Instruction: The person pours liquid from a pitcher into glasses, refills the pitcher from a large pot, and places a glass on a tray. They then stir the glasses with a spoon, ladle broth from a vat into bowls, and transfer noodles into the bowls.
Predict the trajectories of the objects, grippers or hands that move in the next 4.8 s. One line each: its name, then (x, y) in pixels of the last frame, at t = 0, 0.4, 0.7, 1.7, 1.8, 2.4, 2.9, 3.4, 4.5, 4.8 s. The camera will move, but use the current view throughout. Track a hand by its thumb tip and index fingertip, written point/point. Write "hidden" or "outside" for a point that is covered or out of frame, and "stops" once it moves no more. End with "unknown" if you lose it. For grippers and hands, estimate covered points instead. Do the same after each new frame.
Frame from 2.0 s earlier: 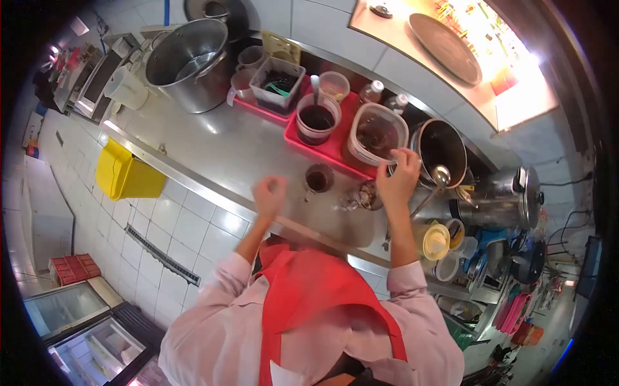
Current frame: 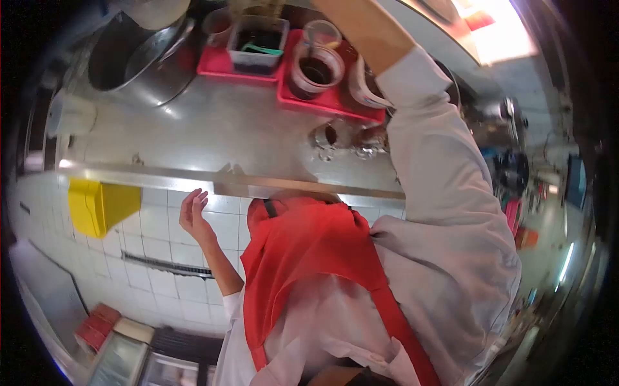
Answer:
translucent plastic pitcher: hidden (420, 113) (420, 154) (426, 147) (426, 148) (428, 151) (406, 147) (385, 136) (447, 159) (484, 199)

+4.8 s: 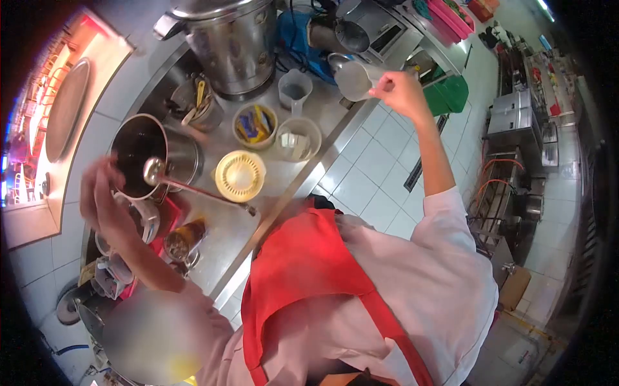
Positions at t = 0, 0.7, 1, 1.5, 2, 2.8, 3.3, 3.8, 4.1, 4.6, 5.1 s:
translucent plastic pitcher: (359, 80) (370, 67) outside (225, 13) outside outside (360, 48) (202, 226) (165, 286) (155, 290) (146, 293)
steel boiler lid with black knob: (213, 6) outside outside outside outside outside outside outside stops
left hand: (100, 172)/(108, 158) outside outside unknown
right hand: (370, 94)/(382, 93) (375, 90)/(379, 90) outside (225, 13)/(226, 14) outside outside (391, 34)/(400, 50) unknown

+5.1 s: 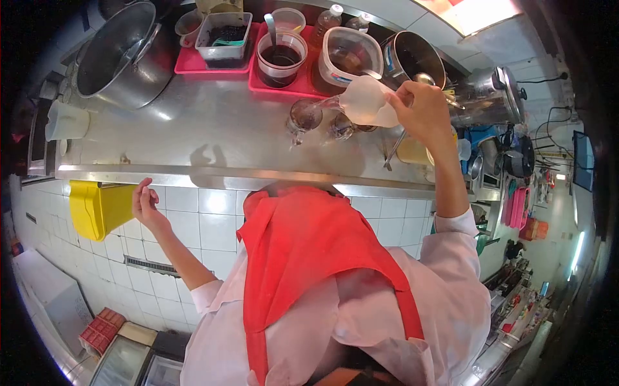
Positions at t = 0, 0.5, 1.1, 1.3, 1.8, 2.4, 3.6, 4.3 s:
translucent plastic pitcher: (369, 101) (372, 98) (365, 97) (363, 99) (475, 127) (533, 143) (530, 165) (514, 182)
left hand: (144, 188)/(147, 180) (146, 181)/(150, 174) (148, 187)/(151, 179) (141, 157)/(147, 149) (517, 57)/(511, 53) (525, 93)/(523, 85) (523, 99)/(522, 87) (518, 101)/(517, 96)
right hand: (389, 96)/(401, 102) (393, 92)/(405, 94) (387, 91)/(399, 92) (386, 91)/(396, 92) (495, 135)/(491, 148) (539, 152)/(539, 154) (523, 176)/(523, 180) (513, 199)/(513, 203)

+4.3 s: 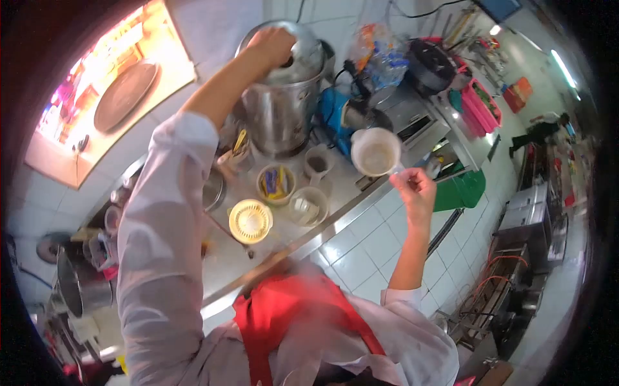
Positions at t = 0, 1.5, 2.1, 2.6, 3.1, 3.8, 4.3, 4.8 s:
translucent plastic pitcher: (376, 152) (405, 179) (409, 180) (201, 272) (116, 316) (95, 270) stops
left hand: (285, 55)/(281, 50) (287, 43)/(282, 38) (295, 43)/(302, 23) (216, 296)/(198, 243) (135, 309)/(125, 311) (108, 270)/(99, 273) (125, 293)/(117, 297) (179, 307)/(171, 309)
right hand: (394, 177)/(403, 178) (392, 198)/(397, 200) (387, 199)/(392, 200) (247, 263)/(251, 258) (127, 304)/(119, 293) (204, 145)/(209, 142) (246, 130)/(249, 126) (218, 127)/(220, 125)

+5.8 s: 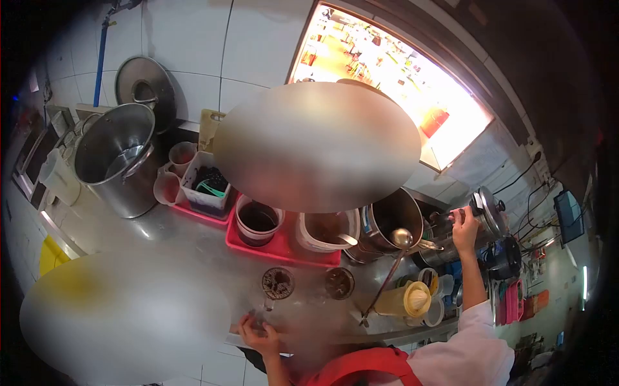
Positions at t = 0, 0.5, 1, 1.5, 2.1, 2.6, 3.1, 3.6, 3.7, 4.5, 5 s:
long metal stirring spoon: (448, 215) hidden hidden hidden hidden outside outside outside outside hidden hidden
left hand: (263, 326)/(253, 319) (274, 327)/(265, 321) (285, 349)/(291, 341) (288, 359)/(293, 353) (299, 366)/(303, 366) (298, 363)/(302, 362) (297, 364)/(300, 363) (299, 366)/(299, 365) (298, 366)/(300, 366) (303, 364)/(302, 361) (303, 362)/(303, 360)
right hand: (456, 209)/(457, 214) (476, 228)/(477, 225) outside outside outside outside outside outside outside outside outside

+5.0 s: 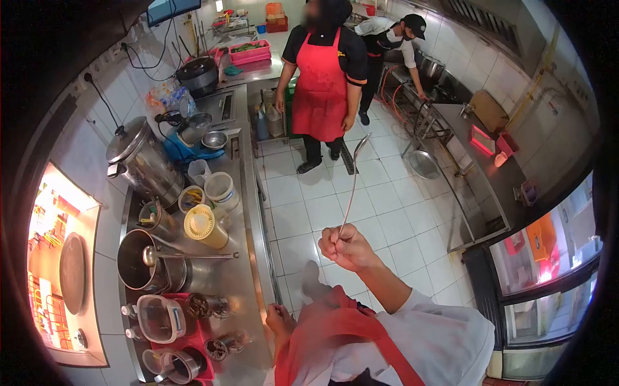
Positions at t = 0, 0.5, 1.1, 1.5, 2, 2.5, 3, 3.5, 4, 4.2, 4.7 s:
long metal stirring spoon: (353, 188) (354, 190) (214, 319) (211, 354) (208, 352) (208, 350) (206, 346) (223, 346) (221, 281) (197, 268) (170, 257)
glass mug of tea: (223, 346) (223, 346) (223, 346) (220, 343) (222, 339) (221, 338) (219, 337) (219, 349) (135, 341) (81, 302) (67, 283)
left hand: (282, 306)/(279, 308) (282, 306)/(279, 308) (263, 340)/(260, 343) (229, 352)/(207, 358) (227, 343)/(205, 350) (223, 343)/(205, 350) (224, 343)/(205, 350) (221, 351)/(203, 359) (120, 323)/(106, 330) (72, 285)/(61, 290) (62, 266)/(54, 273)
right hand: (340, 244)/(334, 243) (339, 247)/(333, 245) (234, 311)/(234, 310) (206, 352)/(207, 346) (202, 352)/(206, 343) (201, 348)/(205, 341) (209, 347)/(212, 341) (237, 337)/(229, 338) (214, 264)/(220, 264) (196, 251)/(197, 253) (171, 254)/(169, 258)

